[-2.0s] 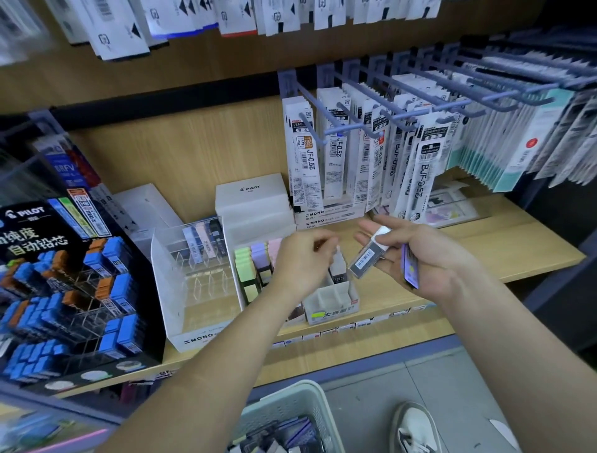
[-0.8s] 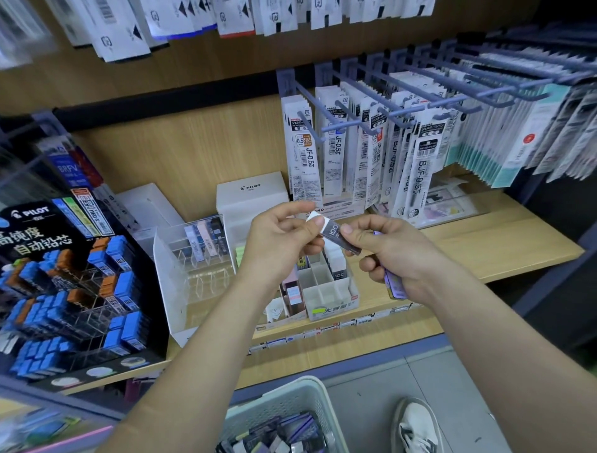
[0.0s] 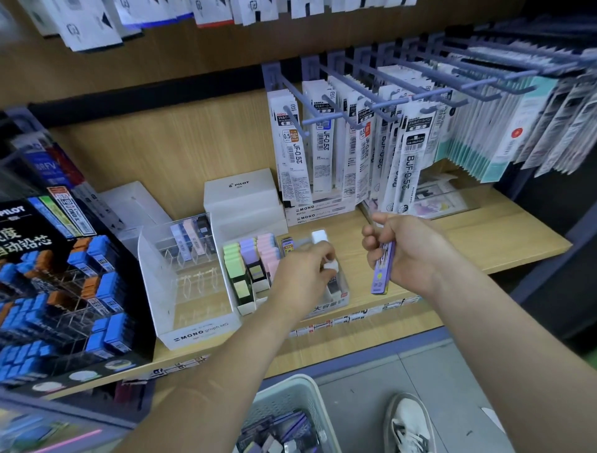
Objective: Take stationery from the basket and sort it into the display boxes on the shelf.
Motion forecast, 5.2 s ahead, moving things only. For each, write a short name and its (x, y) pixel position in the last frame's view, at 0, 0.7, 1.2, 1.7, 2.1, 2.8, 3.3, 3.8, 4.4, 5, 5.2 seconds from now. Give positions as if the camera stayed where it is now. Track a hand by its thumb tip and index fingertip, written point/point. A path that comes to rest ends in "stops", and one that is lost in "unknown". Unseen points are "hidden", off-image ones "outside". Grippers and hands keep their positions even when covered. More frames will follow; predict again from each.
purple lead case: (382, 268) (337, 265) (266, 252) (292, 248) (289, 251) stops
slim pink lead case: hidden hidden hidden hidden hidden hidden hidden hidden hidden (229, 438) (234, 426)
left hand: (334, 269)/(333, 257) (339, 262)/(332, 246) (270, 242)/(270, 221) (290, 231)/(295, 226) (286, 228)/(291, 227) (223, 259)/(234, 259) (201, 451)/(215, 447) outside/(258, 441) outside (227, 444)/(234, 440) (233, 436)/(235, 429)
right hand: (384, 250)/(367, 220) (334, 239)/(319, 209) (322, 234)/(316, 232) (339, 258)/(331, 256) (338, 259)/(328, 256) (317, 256)/(302, 258) (267, 419)/(263, 420) outside/(277, 432) outside/(274, 444) (273, 433)/(265, 436) (262, 430)/(255, 432)

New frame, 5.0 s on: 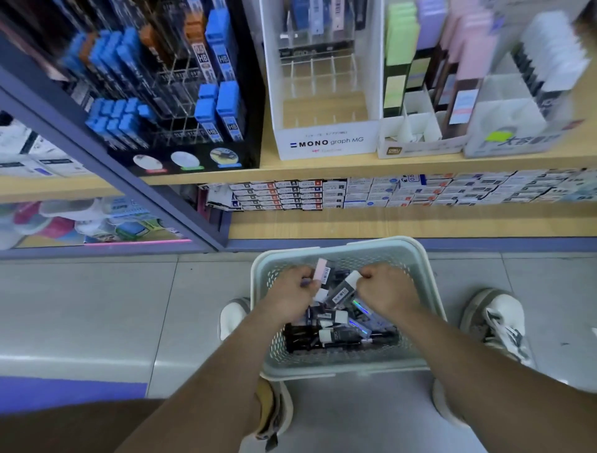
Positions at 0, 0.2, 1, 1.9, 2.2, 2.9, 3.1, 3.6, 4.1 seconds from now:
white-capped dark lead case: hidden hidden (323, 227) (258, 73) outside outside outside outside outside
white-capped dark lead case: (344, 290) (339, 286) hidden outside outside outside outside outside outside
slim pink lead case: (319, 274) (331, 263) (326, 189) (378, 78) (387, 28) (404, 29) (401, 22) outside hidden
slim pale blue lead case: hidden hidden (377, 212) (428, 117) (463, 51) hidden hidden hidden hidden
left hand: (318, 278)/(322, 277) (330, 271)/(330, 266) (318, 194)/(340, 202) (258, 36)/(269, 2) outside outside outside outside outside
right hand: (364, 282)/(352, 283) (360, 275)/(348, 275) (360, 205)/(398, 197) (334, 22)/(324, 84) outside outside outside outside outside

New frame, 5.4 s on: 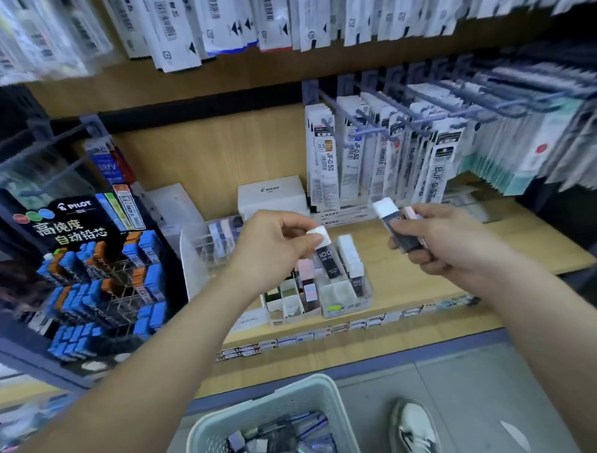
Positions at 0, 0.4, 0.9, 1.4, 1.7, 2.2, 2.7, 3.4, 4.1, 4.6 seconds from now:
white-capped dark lead case: (325, 252) (359, 276) (361, 280) (365, 282) hidden hidden hidden hidden hidden hidden
white-capped dark lead case: (396, 225) (403, 244) (381, 246) (366, 253) (361, 276) (365, 282) (368, 282) hidden hidden hidden
slim pink lead case: (413, 220) (418, 237) (408, 239) (404, 235) (414, 249) (399, 245) (352, 243) (278, 239) (226, 233) (230, 241)
slim pale blue lead case: hidden hidden hidden hidden (426, 270) (412, 258) (376, 257) (333, 266) (289, 251) (286, 251)
left hand: (318, 236)/(321, 228) (361, 261)/(359, 253) (356, 262)/(358, 262) (361, 233)/(365, 231) (362, 258)/(364, 258) (370, 273)/(366, 270) (358, 232)/(363, 239) (263, 233)/(268, 220) (218, 217)/(222, 211) (237, 226)/(228, 224)
right hand: (390, 226)/(388, 227) (405, 245)/(402, 243) (385, 254)/(392, 245) (385, 241)/(387, 238) (402, 235)/(389, 237) (390, 235)/(374, 235) (352, 248)/(353, 245) (301, 245)/(295, 261) (273, 236)/(253, 239) (267, 235)/(250, 238)

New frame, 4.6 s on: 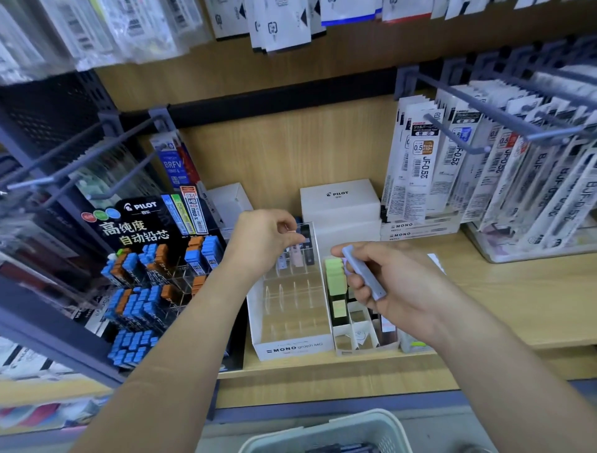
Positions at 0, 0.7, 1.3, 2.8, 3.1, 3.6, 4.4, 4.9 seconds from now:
slim pale blue lead case: (364, 273) (349, 264) (310, 229) (279, 250) stops
left hand: (304, 236)/(294, 235) (304, 208)/(306, 219) (294, 218)/(294, 211) (275, 397)/(297, 412) outside outside outside outside
right hand: (348, 255)/(328, 257) (342, 267)/(336, 252) (331, 235)/(316, 254) (366, 427)/(359, 446) outside outside outside outside

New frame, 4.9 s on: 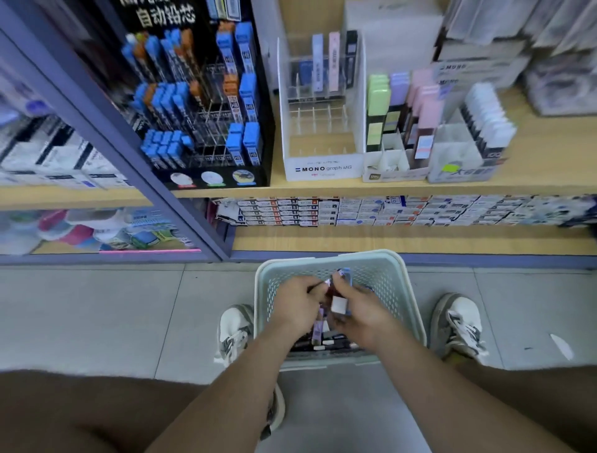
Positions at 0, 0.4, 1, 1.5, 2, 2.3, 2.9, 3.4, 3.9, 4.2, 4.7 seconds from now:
slim black lead case: hidden (328, 227) (336, 28) (353, 56) (341, 2) outside outside (359, 31) (358, 48) (369, 19) (369, 19)
slim black lead case: hidden (329, 270) (302, 150) (321, 125) (319, 50) (349, 46) (430, 4) (424, 12) (429, 15) (422, 12) outside
slim black lead case: hidden hidden (396, 100) (387, 97) (377, 102) (390, 67) (479, 21) (477, 24) (481, 27) (473, 26) (465, 29)
bright blue lead case: (345, 277) (357, 231) (402, 57) (390, 38) (381, 53) (408, 36) outside outside outside outside (490, 0)
white-capped dark lead case: (340, 301) (360, 260) (436, 111) (403, 85) (394, 88) (418, 72) (501, 32) (500, 33) (503, 35) (495, 35) (487, 41)
left hand: (321, 284)/(327, 296) (323, 231)/(337, 242) (331, 62)/(344, 81) (364, 87)/(364, 24) (347, 15)/outside outside outside (351, 17)/(360, 6) (352, 33)/(357, 35) outside outside
right hand: (332, 274)/(327, 285) (340, 223)/(333, 256) (372, 102)/(379, 106) (354, 59)/(361, 82) (347, 67)/(334, 96) (359, 73)/(352, 73) (450, 23)/(454, 24) (447, 25)/(446, 31) (452, 28)/(449, 32) (443, 28)/(442, 30) (443, 12)/(441, 29)

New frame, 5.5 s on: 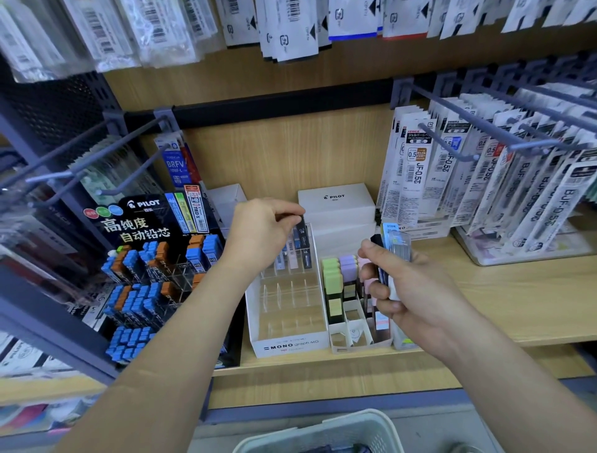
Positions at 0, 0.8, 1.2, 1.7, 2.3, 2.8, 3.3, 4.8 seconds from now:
slim black lead case: (301, 234) (309, 272) (308, 275) (309, 279) (309, 279) hidden hidden hidden
slim black lead case: (380, 257) (369, 267) (356, 266) (342, 265) (305, 265) (309, 279) (311, 283) hidden
bright blue lead case: (391, 237) (373, 244) (375, 248) (373, 252) (373, 259) (362, 262) (347, 260) (391, 277)
white-capped dark lead case: (398, 267) (390, 269) (393, 276) (389, 277) (394, 285) (380, 288) (392, 288) (496, 263)
left hand: (295, 213)/(302, 207) (307, 257)/(315, 253) (297, 271)/(304, 267) (328, 244)/(331, 236) (305, 259)/(309, 252) (307, 264)/(310, 256) (330, 239)/(334, 233) (384, 259)/(396, 260)
right hand: (359, 244)/(356, 255) (350, 261)/(342, 265) (350, 264)/(343, 266) (346, 263)/(344, 265) (366, 257)/(355, 264) (358, 270)/(353, 266) (369, 255)/(359, 261) (480, 267)/(484, 259)

